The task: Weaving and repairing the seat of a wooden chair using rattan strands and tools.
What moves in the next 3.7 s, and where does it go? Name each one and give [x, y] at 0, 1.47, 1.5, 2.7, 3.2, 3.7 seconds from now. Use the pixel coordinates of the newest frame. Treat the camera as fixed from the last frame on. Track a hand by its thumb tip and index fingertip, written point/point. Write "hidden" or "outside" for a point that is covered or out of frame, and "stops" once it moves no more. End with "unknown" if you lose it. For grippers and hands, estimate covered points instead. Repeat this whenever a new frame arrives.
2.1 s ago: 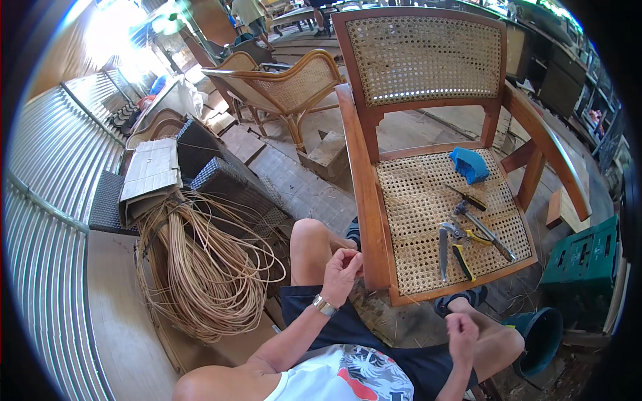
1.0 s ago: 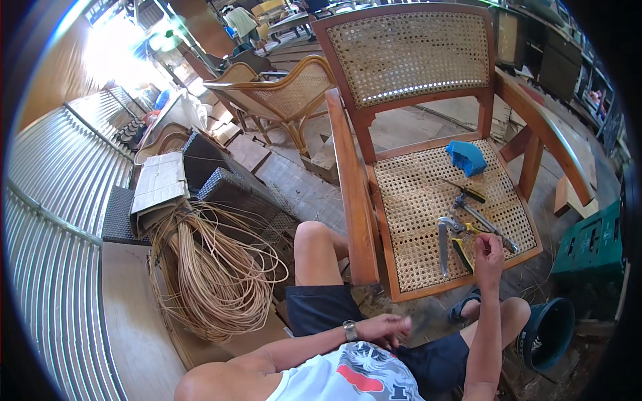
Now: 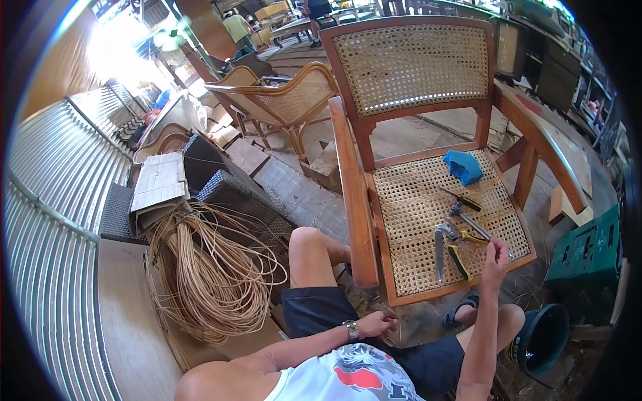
left hand: [399, 322]/[400, 324] [397, 321]/[388, 322] [396, 323]/[388, 322] [415, 357]/[410, 346] [446, 344]/[432, 346] [464, 337]/[463, 347]
right hand: [493, 243]/[491, 240] [476, 238]/[475, 238] [476, 240]/[475, 239] [505, 259]/[505, 256] [480, 245]/[481, 243] [505, 262]/[505, 258]

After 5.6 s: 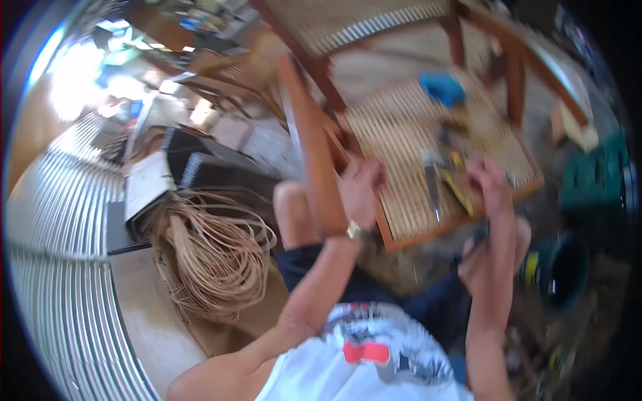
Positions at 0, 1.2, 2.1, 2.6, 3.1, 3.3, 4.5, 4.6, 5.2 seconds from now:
short rattan strand: hidden [405, 274] [430, 278] [443, 280] [432, 282] hidden hidden hidden hidden
left hand: [376, 166]/[379, 163] [393, 263]/[392, 262] [393, 232]/[390, 227] [395, 233]/[393, 224] [380, 220]/[392, 226] [380, 219]/[394, 226] [398, 239]/[390, 228] [398, 239]/[391, 230] [393, 236]/[393, 230]
right hand: [473, 163]/[470, 170] [416, 276]/[413, 260] [393, 290]/[384, 260] [406, 260]/[413, 228] [391, 266]/[402, 231] [412, 264]/[417, 231] [520, 162]/[522, 160] [518, 159]/[519, 156] [514, 160]/[517, 156]

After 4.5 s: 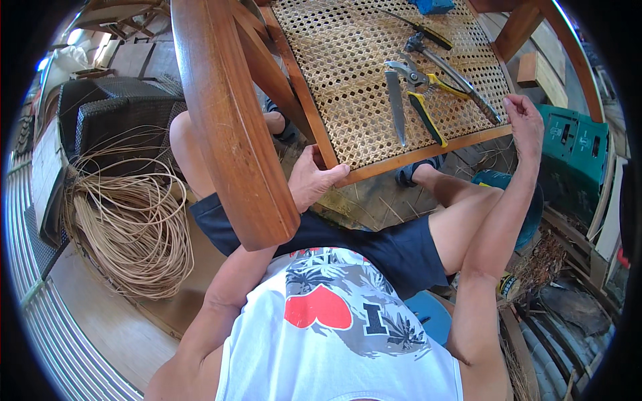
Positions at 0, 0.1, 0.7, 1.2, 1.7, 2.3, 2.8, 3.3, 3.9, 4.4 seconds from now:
left hand: [348, 166]/[333, 149] [347, 165]/[335, 151] [342, 164]/[338, 153] [322, 150]/[317, 140] [334, 161]/[330, 146] [332, 160]/[325, 151] [332, 159]/[325, 151] [333, 162]/[325, 148] [318, 172]/[306, 151] [339, 156]/[338, 149]
right hand: [505, 99]/[505, 96] [502, 95]/[503, 92] [499, 95]/[501, 91] [509, 121]/[511, 116] [517, 129]/[518, 128] [514, 128]/[515, 126] [511, 126]/[511, 125] stops

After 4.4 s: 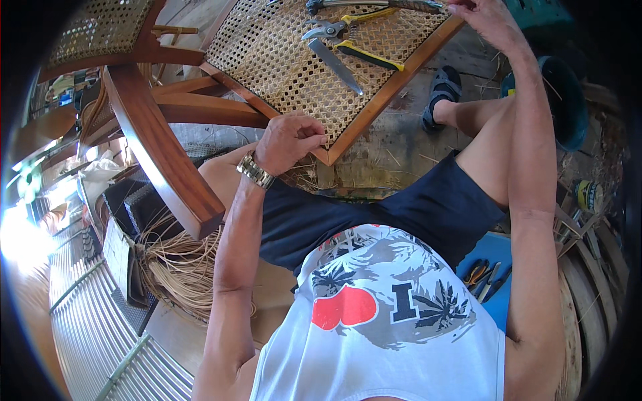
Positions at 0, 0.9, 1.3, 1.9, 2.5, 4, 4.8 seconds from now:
left hand: [321, 138]/[319, 132] [324, 153]/[327, 144] [337, 154]/[334, 147] [338, 162]/[329, 147] [312, 151]/[308, 138] [321, 152]/[291, 122] [318, 143]/[314, 115]

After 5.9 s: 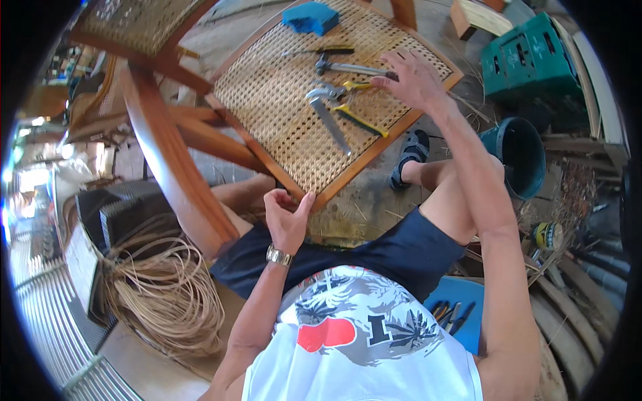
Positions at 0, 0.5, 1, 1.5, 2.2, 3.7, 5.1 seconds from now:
wooden armchair with cane seat: [301, 90] [301, 90] [301, 90] [301, 90] [301, 90] [324, 83] [341, 64]
small metal hammer: [361, 69] [372, 143] [357, 206] [350, 201] [480, 35] [462, 63] [469, 115]
left hand: [306, 196]/[285, 191] [282, 178]/[308, 169] [288, 181]/[313, 176] [287, 180]/[313, 177] [310, 199]/[310, 191] [264, 157]/[289, 149] [273, 162]/[278, 163]
right hand: [379, 73]/[389, 62] [390, 179]/[393, 180] [369, 224]/[375, 216] [363, 216]/[368, 205] [482, 48]/[488, 63] [459, 73]/[462, 84] [463, 108]/[459, 121]

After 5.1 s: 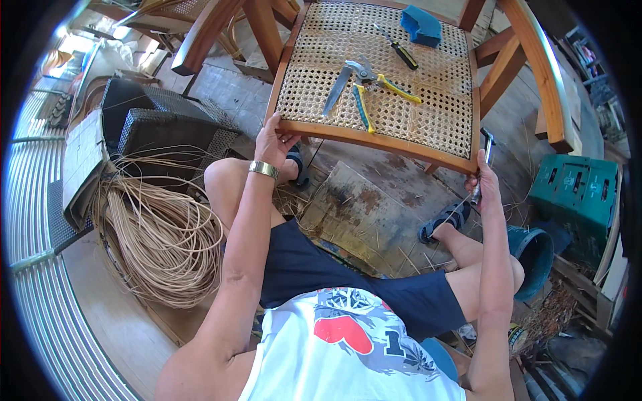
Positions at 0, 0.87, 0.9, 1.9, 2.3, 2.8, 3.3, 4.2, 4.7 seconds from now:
wooden armchair with cane seat: [376, 55] [386, 62] stops
small metal hammer: [485, 160] [484, 167] [484, 168] [474, 191] [471, 176] [329, 62] [324, 48] [331, 61] [331, 61]
short rattan strand: hidden [440, 220] [440, 221] hidden hidden hidden hidden [491, 195] [497, 180]
left hand: [277, 113]/[282, 119] [262, 111]/[268, 123] [261, 111]/[267, 123] [437, 151]/[446, 139] [443, 148]/[442, 142] [339, 63]/[326, 73] [324, 55]/[318, 42] [432, 186]/[432, 199] [432, 180]/[436, 200]
right hand: [481, 150]/[473, 165] [468, 158]/[461, 173] [470, 157]/[460, 173] [461, 210]/[479, 189] [463, 197]/[461, 185] [458, 172]/[460, 162] [474, 166]/[477, 172] [448, 205]/[454, 181] [450, 184]/[456, 158]

